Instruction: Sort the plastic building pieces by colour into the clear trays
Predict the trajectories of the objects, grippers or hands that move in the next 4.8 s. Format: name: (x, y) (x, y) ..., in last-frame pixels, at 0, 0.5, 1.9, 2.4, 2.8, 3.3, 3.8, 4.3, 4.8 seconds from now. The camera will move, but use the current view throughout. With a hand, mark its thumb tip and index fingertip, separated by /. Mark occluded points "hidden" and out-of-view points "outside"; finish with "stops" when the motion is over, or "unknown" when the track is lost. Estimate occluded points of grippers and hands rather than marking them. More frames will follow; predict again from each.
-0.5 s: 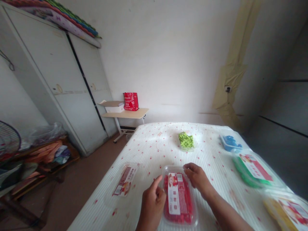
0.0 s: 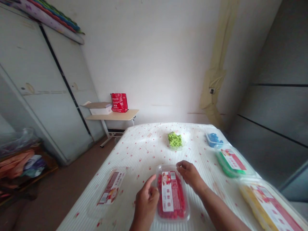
clear tray of red pieces: (172, 196) (193, 182) (201, 167) (202, 153) stops
clear lid with red and white label: (172, 191) (193, 178) (202, 163) (202, 149) stops
clear tray of lime green pieces: (175, 140) (175, 140) (175, 140) (175, 140) (175, 140) (173, 147) (162, 186) stops
left hand: (156, 188)/(155, 176) (179, 175)/(178, 166) (198, 181)/(192, 163) (199, 164)/(198, 148) (181, 157)/(183, 144) (173, 157)/(174, 155) (144, 220)/(155, 205) (119, 200)/(113, 183) (104, 199)/(112, 185)
right hand: (179, 168)/(176, 169) (201, 164)/(199, 163) (212, 187)/(207, 181) (211, 188)/(205, 182) (209, 189)/(203, 184) (204, 190)/(199, 185) (199, 199)/(196, 190) (197, 194)/(195, 188) (197, 192)/(194, 187)

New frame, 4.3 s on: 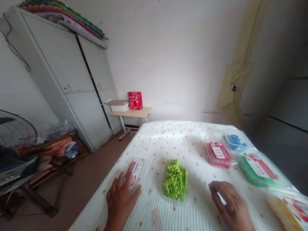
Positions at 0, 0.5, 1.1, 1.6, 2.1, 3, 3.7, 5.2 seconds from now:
clear lid with brown and white label: (133, 174) (133, 172) (169, 172) (176, 175) stops
left hand: (136, 185)/(131, 170) (125, 182)/(130, 171) (172, 193)/(168, 176) (181, 194)/(175, 174) (169, 168)/(168, 156) (168, 175)/(168, 159) (167, 169)/(170, 160) (166, 164)/(165, 157)
right hand: (213, 194)/(211, 188) (213, 192)/(210, 187) (209, 189)/(206, 188) (203, 181)/(200, 173) (188, 165)/(186, 157) (186, 164)/(185, 158) (186, 160)/(186, 159) (188, 162)/(188, 166)

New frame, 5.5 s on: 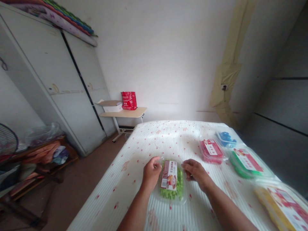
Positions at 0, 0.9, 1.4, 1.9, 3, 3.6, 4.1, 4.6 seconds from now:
left hand: (160, 166)/(160, 159) (160, 167)/(161, 159) (164, 171)/(160, 158) (165, 171)/(160, 158) (166, 177)/(160, 159) (168, 177)/(176, 163) (181, 181)/(184, 169) (182, 181)/(183, 168)
right hand: (182, 165)/(184, 166) (184, 178)/(186, 180) (184, 176)/(185, 181) (183, 191)/(188, 191) (182, 189)/(187, 194) (184, 191)/(186, 192) (189, 171)/(189, 177) (182, 160)/(185, 162)

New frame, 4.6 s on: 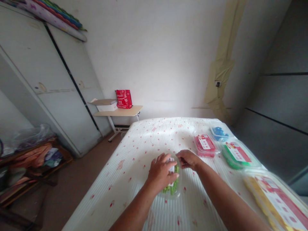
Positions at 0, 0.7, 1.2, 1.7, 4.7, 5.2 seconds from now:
clear tray of lime green pieces: (169, 178) (170, 178) (166, 176) (179, 180) (214, 179) (214, 179)
clear lid with brown and white label: (169, 171) (170, 171) (166, 171) (180, 174) (215, 176) (215, 176)
left hand: (177, 176)/(178, 163) (176, 176)/(177, 163) (165, 164)/(163, 152) (172, 174)/(166, 158) (155, 159)/(155, 159) (155, 160)/(155, 160)
right hand: (177, 155)/(179, 158) (177, 154)/(180, 160) (176, 156)/(179, 160) (196, 168)/(197, 157) unknown

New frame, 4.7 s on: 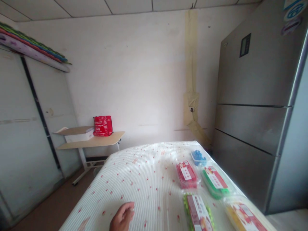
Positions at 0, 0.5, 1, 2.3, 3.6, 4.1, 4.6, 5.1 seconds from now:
clear tray of lime green pieces: (198, 214) (198, 214) (198, 214) (198, 214) (138, 219) (138, 221) (139, 222) (126, 210)
clear lid with brown and white label: (199, 212) (199, 212) (199, 212) (199, 212) (138, 210) (138, 214) (139, 214) (126, 205)
left hand: (133, 206)/(133, 205) (133, 208)/(133, 207) (133, 208)/(134, 207) (160, 230)/(161, 221) (121, 211)/(124, 209) (124, 210)/(119, 222) (125, 211)/(120, 224) (114, 204)/(108, 215)

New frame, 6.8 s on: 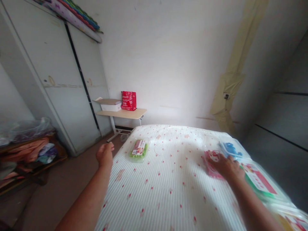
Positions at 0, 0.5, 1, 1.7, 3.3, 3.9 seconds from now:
clear tray of red pieces: (215, 165) (190, 158) (169, 153) (157, 150) stops
clear lid with red and white label: (215, 159) (191, 154) (169, 149) (157, 147) stops
lidded tray of dark green pieces: (258, 182) (258, 182) (258, 182) (258, 182) (236, 178) (153, 192)
left hand: (112, 143)/(112, 144) (135, 161)/(133, 148) (133, 162)/(136, 148) (132, 160)/(136, 147) (123, 170)/(117, 159) (118, 171)/(118, 164)

